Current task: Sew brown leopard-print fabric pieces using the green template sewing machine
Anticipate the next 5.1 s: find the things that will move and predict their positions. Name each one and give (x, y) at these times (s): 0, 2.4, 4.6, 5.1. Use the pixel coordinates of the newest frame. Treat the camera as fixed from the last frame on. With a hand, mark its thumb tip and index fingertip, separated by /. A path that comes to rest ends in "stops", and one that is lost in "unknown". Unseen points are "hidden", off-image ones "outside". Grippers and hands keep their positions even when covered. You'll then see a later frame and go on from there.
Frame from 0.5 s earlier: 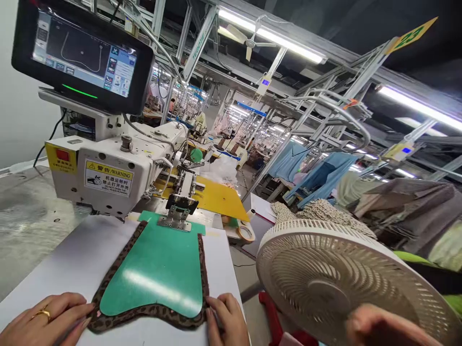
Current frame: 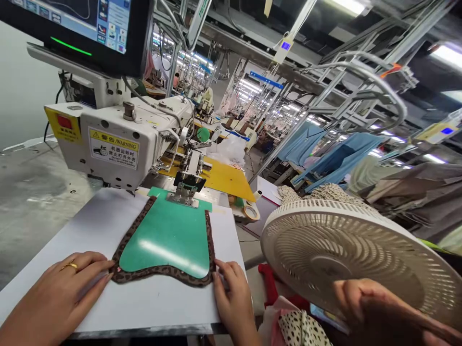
brown leopard-print fabric piece: (165, 272) (161, 277) outside hidden
left hand: (107, 280)/(113, 265) (111, 297)/(117, 292) outside unknown
right hand: (219, 274)/(213, 264) (219, 280)/(214, 283) unknown

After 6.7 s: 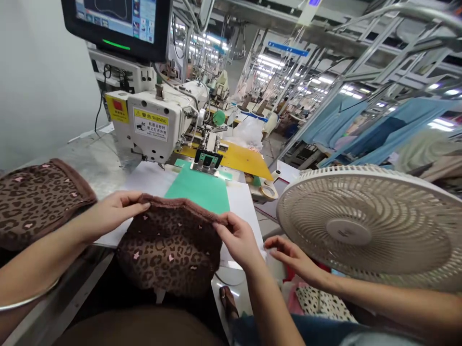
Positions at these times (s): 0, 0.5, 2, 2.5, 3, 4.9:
brown leopard-print fabric piece: (172, 248) (178, 246) (228, 238) (224, 234) hidden (227, 235)
left hand: (154, 202)/(156, 205) (150, 220)/(145, 224) (176, 181)/(175, 187) unknown
right hand: (235, 231)/(236, 234) (220, 238)/(221, 242) (228, 191)/(228, 194) (228, 189)/(229, 191) stops

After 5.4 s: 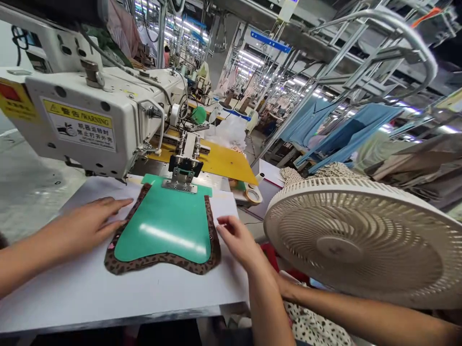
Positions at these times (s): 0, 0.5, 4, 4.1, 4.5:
brown leopard-print fabric piece: (162, 259) (166, 257) (138, 274) (142, 279) (151, 277)
left hand: (122, 218)/(131, 203) (154, 263)/(155, 256) (62, 306)/(65, 311) (64, 312)/(67, 314) (77, 320)/(87, 317)
right hand: (216, 225)/(214, 223) (182, 262)/(181, 264) (193, 306)/(187, 312) (198, 303)/(191, 305) (208, 308)/(201, 303)

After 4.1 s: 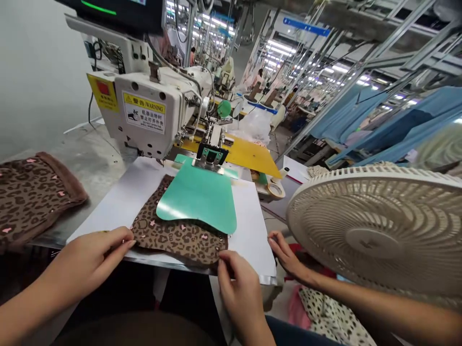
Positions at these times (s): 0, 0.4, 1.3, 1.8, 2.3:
brown leopard-print fabric piece: (179, 234) (185, 234) (168, 244) (158, 287) (154, 279)
left hand: (131, 241)/(130, 246) (138, 250)/(143, 250) (123, 263)/(138, 268) (136, 262)/(152, 259) (144, 250)/(158, 249)
right hand: (224, 260)/(217, 261) (231, 266)/(225, 262) (190, 263)/(197, 245) (199, 282)/(186, 239) (175, 274)/(175, 257)

